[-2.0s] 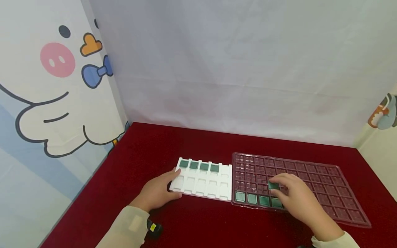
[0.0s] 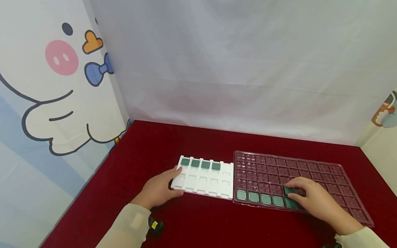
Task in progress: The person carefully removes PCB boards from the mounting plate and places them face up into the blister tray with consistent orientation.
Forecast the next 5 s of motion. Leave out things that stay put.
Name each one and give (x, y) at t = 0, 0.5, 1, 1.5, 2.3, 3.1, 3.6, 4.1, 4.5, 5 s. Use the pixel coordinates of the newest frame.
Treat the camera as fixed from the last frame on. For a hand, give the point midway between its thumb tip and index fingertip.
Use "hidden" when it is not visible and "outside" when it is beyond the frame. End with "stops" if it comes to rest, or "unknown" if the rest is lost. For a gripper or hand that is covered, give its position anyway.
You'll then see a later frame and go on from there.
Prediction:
right hand: (278, 187) (278, 187) (277, 187) (271, 184) (254, 172) (241, 159) (227, 158) (217, 157) (213, 159) (211, 164)

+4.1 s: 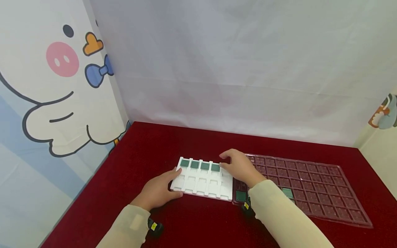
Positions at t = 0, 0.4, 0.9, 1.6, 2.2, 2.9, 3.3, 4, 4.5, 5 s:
small green square PCB: (215, 167) (215, 167) (216, 167) (216, 167) (215, 167) (223, 166) (227, 168) (238, 176) (249, 180) (258, 181)
right hand: (216, 159) (212, 160) (210, 165) (210, 166) (211, 166) (218, 165) (221, 166) (232, 174) (242, 178) (250, 179)

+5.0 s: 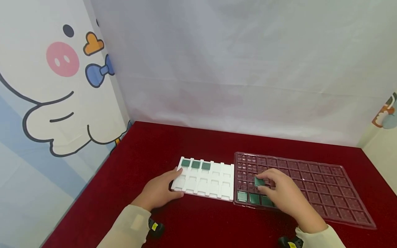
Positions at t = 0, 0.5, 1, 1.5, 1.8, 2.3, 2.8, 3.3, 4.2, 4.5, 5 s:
small green square PCB: (259, 182) (268, 185) (275, 185) (276, 185) (277, 187) (278, 189) (278, 190) (277, 191) hidden hidden hidden
right hand: (251, 179) (259, 182) (265, 182) (266, 182) (267, 184) (268, 185) (268, 187) (267, 186) (257, 180) (249, 177) (235, 172)

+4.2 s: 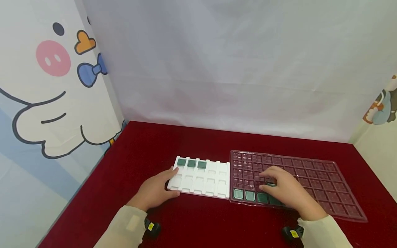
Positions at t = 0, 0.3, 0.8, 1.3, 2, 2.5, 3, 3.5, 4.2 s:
right hand: (253, 178) (244, 175) (231, 170) (221, 163) (209, 162) (200, 160) (197, 160) stops

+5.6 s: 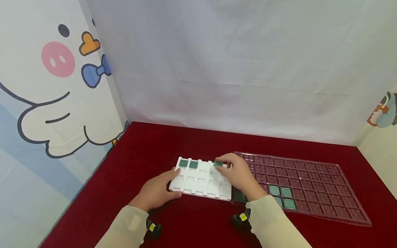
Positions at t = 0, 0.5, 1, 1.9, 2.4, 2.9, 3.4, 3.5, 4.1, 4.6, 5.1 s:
small green square PCB: (218, 163) (228, 169) (239, 174) (258, 180) (262, 182) (264, 184) (264, 187) stops
right hand: (212, 162) (221, 168) (232, 171) (250, 176) (253, 178) (255, 180) (255, 182) (255, 182) (254, 183) (253, 182) (252, 174)

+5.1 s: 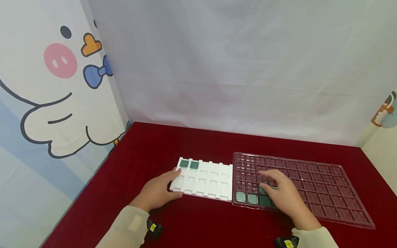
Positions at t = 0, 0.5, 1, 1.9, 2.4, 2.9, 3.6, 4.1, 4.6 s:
right hand: (253, 175) (239, 170) (224, 158) (199, 156) (194, 156) (192, 160) stops

